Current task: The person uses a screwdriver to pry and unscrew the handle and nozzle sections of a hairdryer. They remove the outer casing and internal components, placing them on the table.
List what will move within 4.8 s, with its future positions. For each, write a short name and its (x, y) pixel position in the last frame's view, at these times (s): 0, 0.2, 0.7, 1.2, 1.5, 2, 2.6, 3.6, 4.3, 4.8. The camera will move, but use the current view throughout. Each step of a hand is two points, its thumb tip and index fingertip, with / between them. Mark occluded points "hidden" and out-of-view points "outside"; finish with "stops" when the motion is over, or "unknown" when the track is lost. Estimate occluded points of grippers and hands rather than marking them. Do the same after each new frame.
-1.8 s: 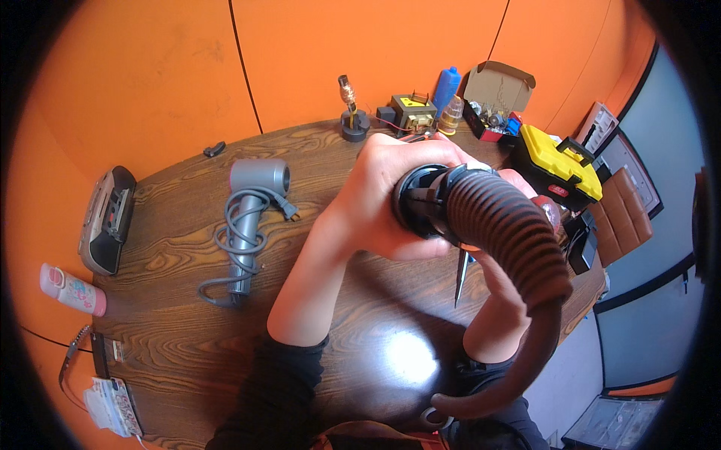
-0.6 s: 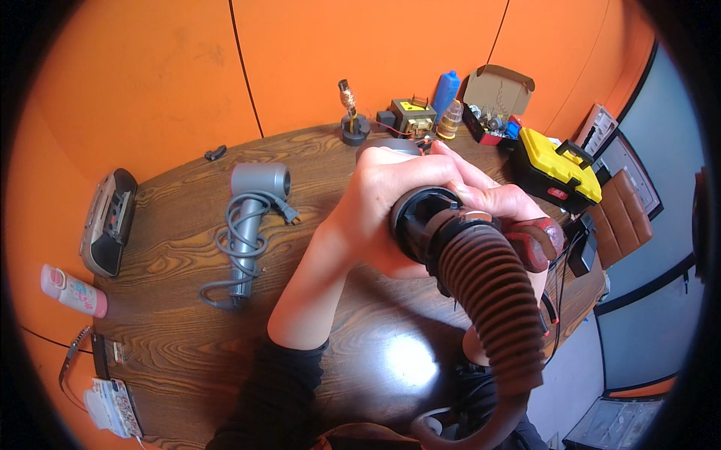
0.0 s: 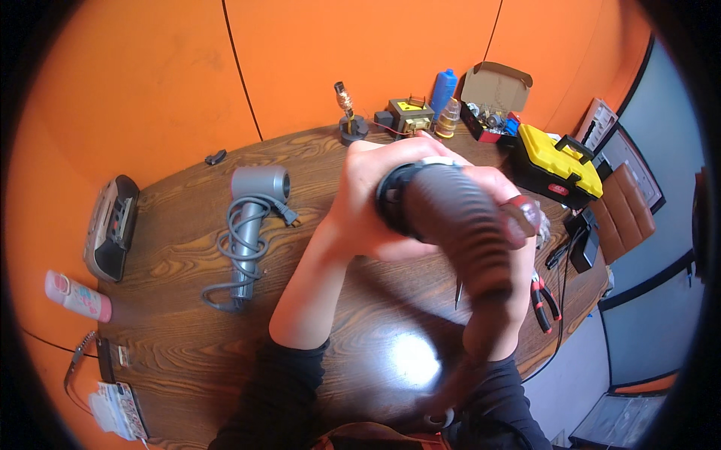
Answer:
dark gray hair dryer with open handle end: (400, 197) (403, 191) (408, 195) (412, 244) (358, 343) (264, 392) (264, 382) (261, 377) (258, 368) (260, 368)
red-handled flathead screwdriver: (522, 218) (490, 244) (501, 242) (527, 246) (616, 268) (390, 305) (382, 311) stops
black screwdriver bit case: hidden hidden hidden hidden (388, 223) (388, 223) (388, 223) (372, 236) (352, 239) (347, 237)
gray half-ring magnet: hidden hidden hidden hidden (363, 222) (363, 222) (363, 222) (370, 213) (350, 257) (347, 259)
left hand: (438, 245)/(440, 179) (430, 248)/(431, 187) (432, 235)/(422, 179) (446, 275)/(444, 219) (427, 362)/(433, 342) (350, 384)/(332, 372) (335, 366)/(326, 365) (338, 386)/(331, 379) (334, 374)/(332, 366) (335, 376)/(331, 369)
right hand: (431, 233)/(435, 169) (414, 247)/(425, 174) (431, 250)/(435, 181) (455, 249)/(458, 196) (594, 254)/(582, 227) (392, 310)/(394, 294) outside (374, 234)/(381, 204) (362, 262)/(350, 245) (361, 264)/(346, 245)

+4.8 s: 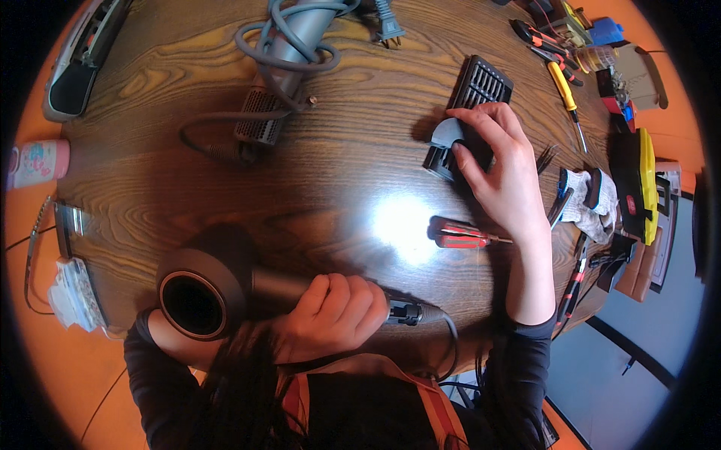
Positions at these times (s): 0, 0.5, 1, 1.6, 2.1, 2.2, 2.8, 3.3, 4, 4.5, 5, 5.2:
dark gray hair dryer with open handle end: (268, 289) (302, 264) stops
black screwdriver bit case: (471, 107) (472, 117) (473, 96) (465, 127) stops
gray half-ring magnet: (447, 133) (444, 129) (435, 132) (504, 122) (542, 180) (540, 191) (542, 217) (483, 260) (459, 281) (460, 283) (452, 248) (451, 232)
small silver screwdriver bit: hidden hidden hidden hidden (527, 179) (522, 191) hidden hidden hidden hidden hidden (413, 244)
left hand: (363, 293)/(362, 283) (438, 315)/(428, 233) (479, 236)/(456, 166) (478, 233)/(452, 171) (476, 232)/(452, 168) (475, 231)/(451, 168) (463, 214)/(450, 166) (462, 294)/(477, 268) (453, 283)/(453, 267) (443, 267)/(450, 254) (427, 219)/(439, 210) (430, 222)/(436, 188)
right hand: (462, 150)/(456, 114) (469, 131)/(461, 105) (454, 139)/(430, 114) (510, 113)/(517, 84) (558, 177)/(558, 146) (554, 187)/(554, 155) (551, 211)/(530, 194) (477, 261)/(486, 257) (453, 134)/(454, 128) (525, 136)/(518, 130) (516, 189)/(475, 200) (482, 206)/(462, 217)

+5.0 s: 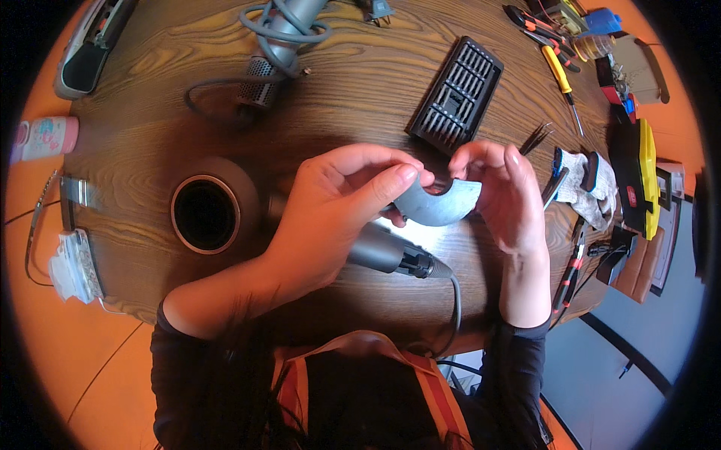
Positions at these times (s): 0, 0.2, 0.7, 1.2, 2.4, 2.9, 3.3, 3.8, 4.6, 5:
red-handled flathead screwdriver: (439, 188) (439, 188) (439, 188) (439, 188) (439, 242) (434, 248) (412, 223) (404, 215) (414, 204) (406, 199)
black screwdriver bit case: (456, 96) (456, 96) (456, 96) (456, 96) (456, 96) (456, 96) (456, 96) (456, 96) (441, 97) (424, 105)
gray half-ring magnet: (437, 206) (433, 192) (443, 184) (518, 187) (523, 251) (528, 263) (506, 272) stops
small silver screwdriver bit: hidden (396, 200) (427, 197) (408, 176) hidden hidden hidden hidden hidden hidden
left hand: (409, 171)/(423, 167) (411, 174)/(421, 148) (412, 194)/(417, 132) (394, 175)/(394, 128) (458, 258)/(458, 256) (449, 231)/(440, 249) (425, 206)/(420, 230) (414, 195)/(410, 220) (432, 205)/(430, 231) (416, 185)/(425, 217)
right hand: (501, 150)/(461, 162) (467, 167)/(449, 179) (495, 154)/(465, 161) (532, 183)/(520, 186) (524, 210)/(494, 212) (546, 244)/(529, 225) (517, 267)/(507, 268) (519, 265)/(523, 269) (463, 134)/(464, 111) (443, 170)/(477, 116)

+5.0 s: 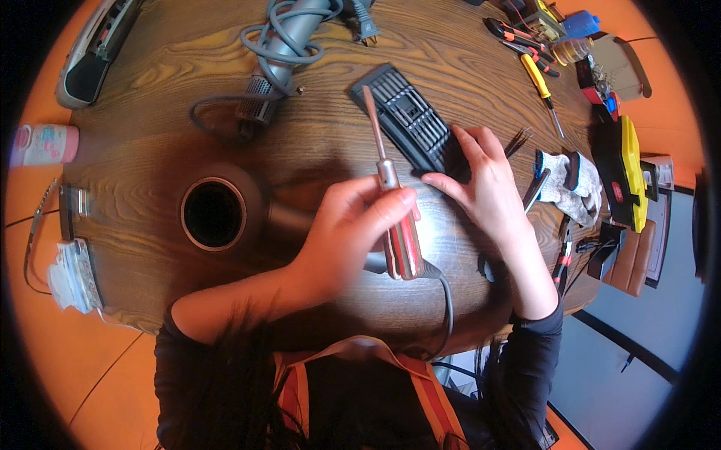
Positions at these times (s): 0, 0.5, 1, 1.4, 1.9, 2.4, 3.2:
red-handled flathead screwdriver: (393, 202) (348, 174) (346, 169) (349, 172) (347, 178) stops
black screwdriver bit case: (408, 118) (414, 132) stops
small silver screwdriver bit: hidden (369, 182) (409, 135) (426, 115) stops
left hand: (401, 189)/(411, 219) (345, 134)/(369, 173) (335, 134)/(372, 165) (335, 140)/(388, 173) (335, 146)/(380, 187) (338, 150)/(373, 191) (339, 150)/(370, 195)
right hand: (429, 177)/(458, 126) (444, 191)/(439, 173) (437, 152)/(444, 156) (431, 125)/(442, 135) (460, 114)/(451, 102) (466, 143)/(429, 117) (458, 136)/(431, 108)

